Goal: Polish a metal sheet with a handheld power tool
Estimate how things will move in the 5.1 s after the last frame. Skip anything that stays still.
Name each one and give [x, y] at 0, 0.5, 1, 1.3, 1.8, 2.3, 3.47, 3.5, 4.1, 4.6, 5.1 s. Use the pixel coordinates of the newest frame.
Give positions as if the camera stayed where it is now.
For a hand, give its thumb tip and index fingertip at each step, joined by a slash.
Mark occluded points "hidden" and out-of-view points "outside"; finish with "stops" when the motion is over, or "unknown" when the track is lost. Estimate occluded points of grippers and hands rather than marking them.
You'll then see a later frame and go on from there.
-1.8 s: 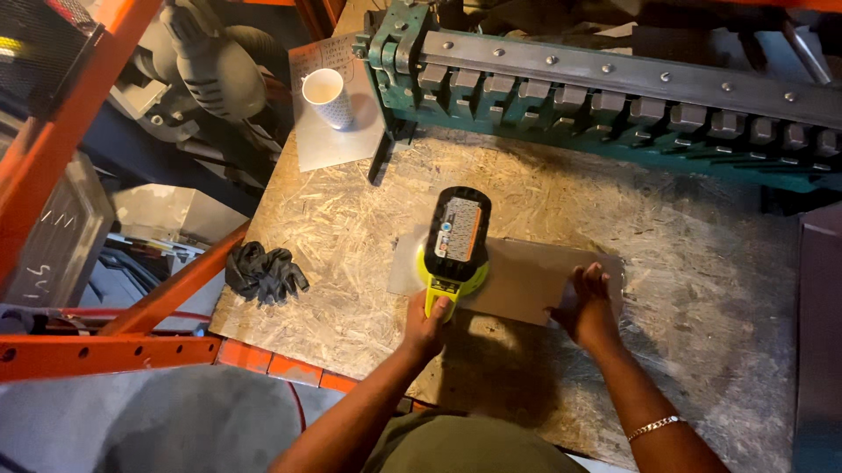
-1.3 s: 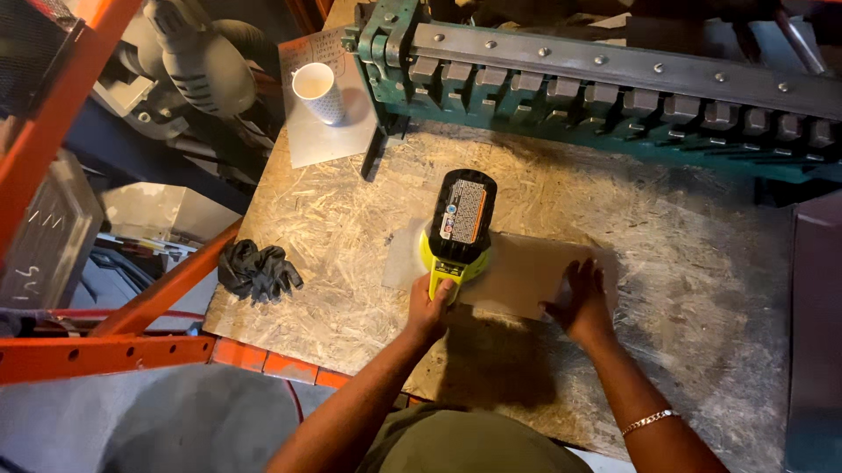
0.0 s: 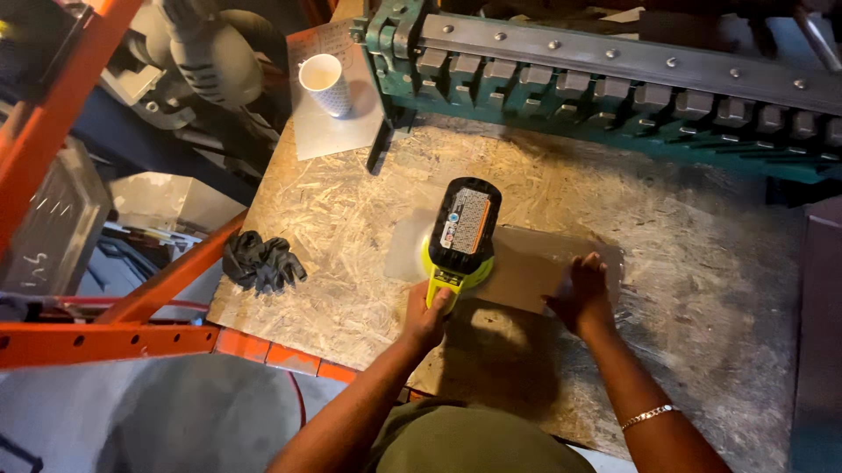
yellow-green and black cordless polisher: [460, 240] [475, 231] [423, 218] [408, 230] [414, 247] [474, 241] [411, 216] [412, 215] [453, 216] [435, 211] [401, 231]
left hand: [453, 289]/[451, 306] [468, 281]/[463, 296] [418, 263]/[422, 281] [398, 273]/[407, 290] [403, 292]/[413, 307] [456, 287]/[456, 303] [406, 257]/[418, 274] [407, 257]/[418, 273] [441, 261]/[443, 275] [422, 254]/[429, 268] [391, 272]/[405, 286]

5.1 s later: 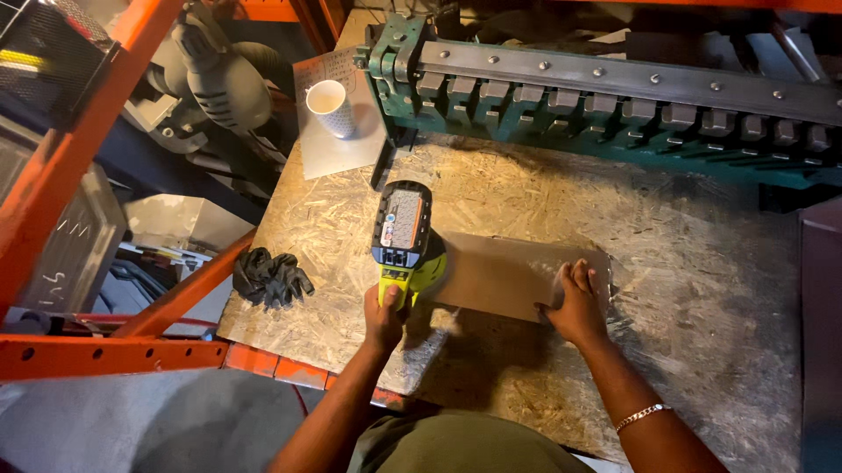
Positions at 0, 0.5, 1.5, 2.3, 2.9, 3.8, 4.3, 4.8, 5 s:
yellow-green and black cordless polisher: [404, 243] [384, 257] [440, 264] [462, 242] [400, 228] [374, 252] [375, 257] [401, 254] [423, 254]
left hand: [394, 283]/[409, 297] [377, 299]/[395, 310] [429, 312]/[433, 327] [448, 285]/[450, 303] [395, 269]/[408, 283] [369, 295]/[388, 308] [374, 300]/[395, 310] [396, 299]/[409, 313] [415, 298]/[422, 312]

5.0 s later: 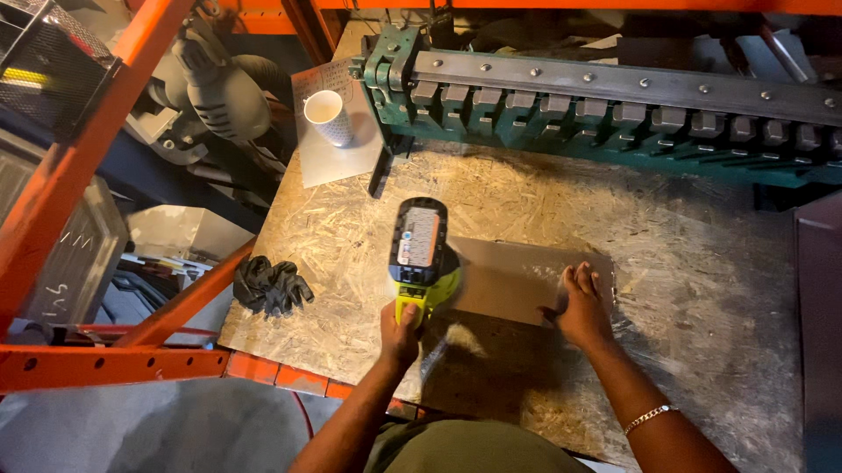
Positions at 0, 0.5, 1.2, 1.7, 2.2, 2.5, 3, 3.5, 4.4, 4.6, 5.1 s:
yellow-green and black cordless polisher: [420, 259] [429, 252] [393, 271] [440, 264] [489, 264] [466, 252] [414, 241] [417, 243] [470, 260] [491, 262] [520, 257]
left hand: [412, 302]/[420, 316] [424, 296]/[429, 315] [389, 316]/[403, 333] [434, 309]/[436, 324] [476, 314]/[477, 325] [456, 297]/[456, 313] [409, 283]/[419, 298] [411, 285]/[424, 298] [461, 307]/[461, 323] [478, 310]/[477, 325] [507, 301]/[501, 318]
right hand: [541, 312]/[571, 270] [540, 310]/[568, 269] [537, 311]/[569, 269] [537, 307]/[569, 267] [551, 304]/[566, 266] [550, 302]/[562, 263] [552, 305]/[560, 265] [549, 303]/[560, 266] [539, 303]/[553, 266] [542, 301]/[558, 266] [561, 304]/[564, 259]

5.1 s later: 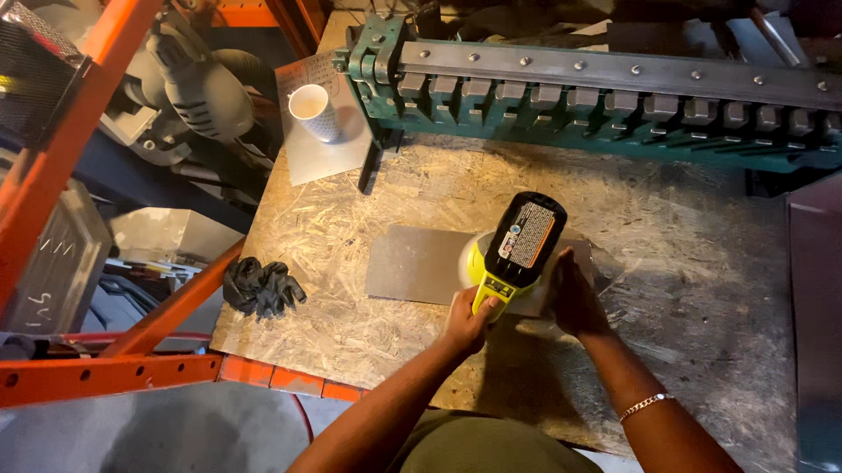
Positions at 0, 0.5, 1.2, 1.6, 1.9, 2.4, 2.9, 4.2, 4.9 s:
yellow-green and black cordless polisher: [516, 254] [503, 251] [507, 261] [515, 253] [509, 251] [457, 262] [408, 246] [450, 249] [420, 242]
left hand: [503, 299]/[498, 315] [491, 298]/[486, 315] [487, 307]/[484, 320] [499, 299]/[497, 314] [497, 297]/[493, 314] [438, 309]/[439, 323] [396, 287]/[408, 303] [436, 293]/[439, 311] [408, 285]/[414, 299]
right hand: [557, 297]/[560, 252] [537, 312]/[561, 256] [554, 292]/[557, 272] [553, 307]/[553, 265] [550, 315]/[556, 262] [555, 295]/[555, 276] [557, 303]/[548, 266] [538, 296]/[539, 261] [541, 298]/[539, 262]

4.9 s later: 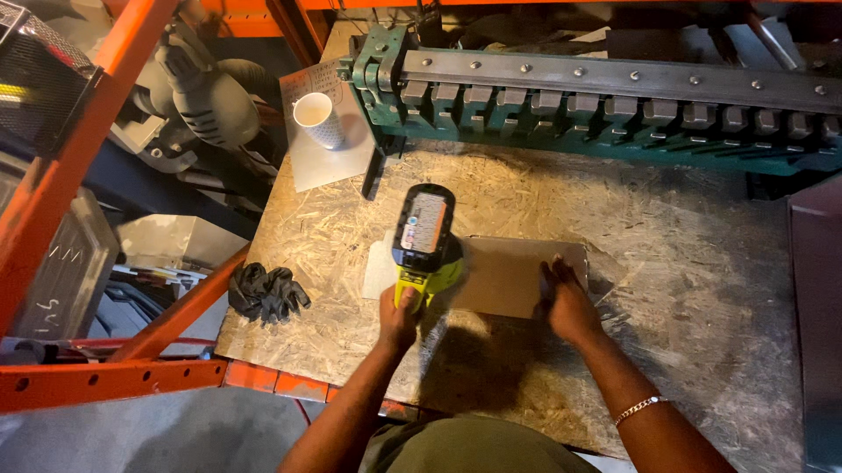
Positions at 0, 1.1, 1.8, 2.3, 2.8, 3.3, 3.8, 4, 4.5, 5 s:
yellow-green and black cordless polisher: [424, 244] [360, 255] [406, 255] [469, 260] [485, 259] [415, 251] [360, 252] [364, 252] [393, 231] [429, 240]
left hand: [411, 286]/[418, 301] [352, 296]/[371, 305] [397, 298]/[411, 311] [456, 305]/[458, 319] [473, 307]/[471, 319] [400, 291]/[413, 305] [352, 293]/[375, 303] [357, 294]/[379, 303] [388, 270]/[404, 283] [420, 284]/[430, 298]

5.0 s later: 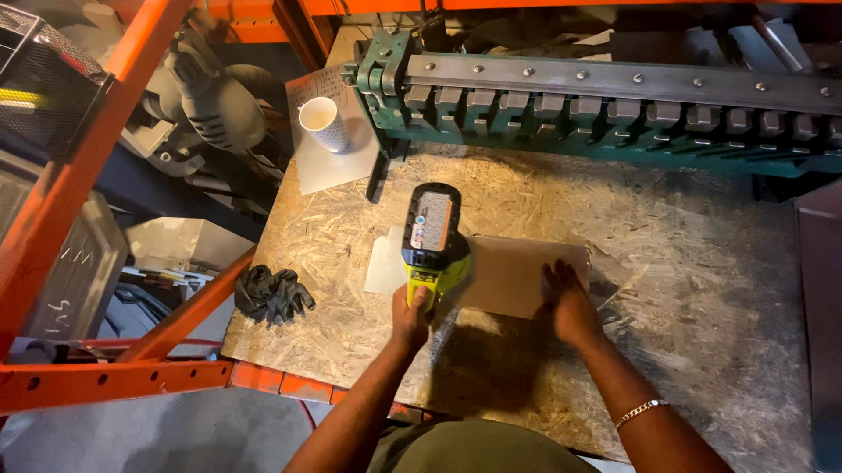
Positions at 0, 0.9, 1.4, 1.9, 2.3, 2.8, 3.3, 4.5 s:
yellow-green and black cordless polisher: [432, 242] [428, 247] [367, 248] [369, 263] [413, 259] [472, 260] [481, 262] [396, 234]
left hand: [423, 285]/[433, 300] [412, 290]/[421, 302] [361, 289]/[382, 300] [364, 305]/[387, 313] [403, 304]/[416, 317] [455, 302]/[459, 316] [469, 310]/[470, 324] [394, 272]/[409, 286]

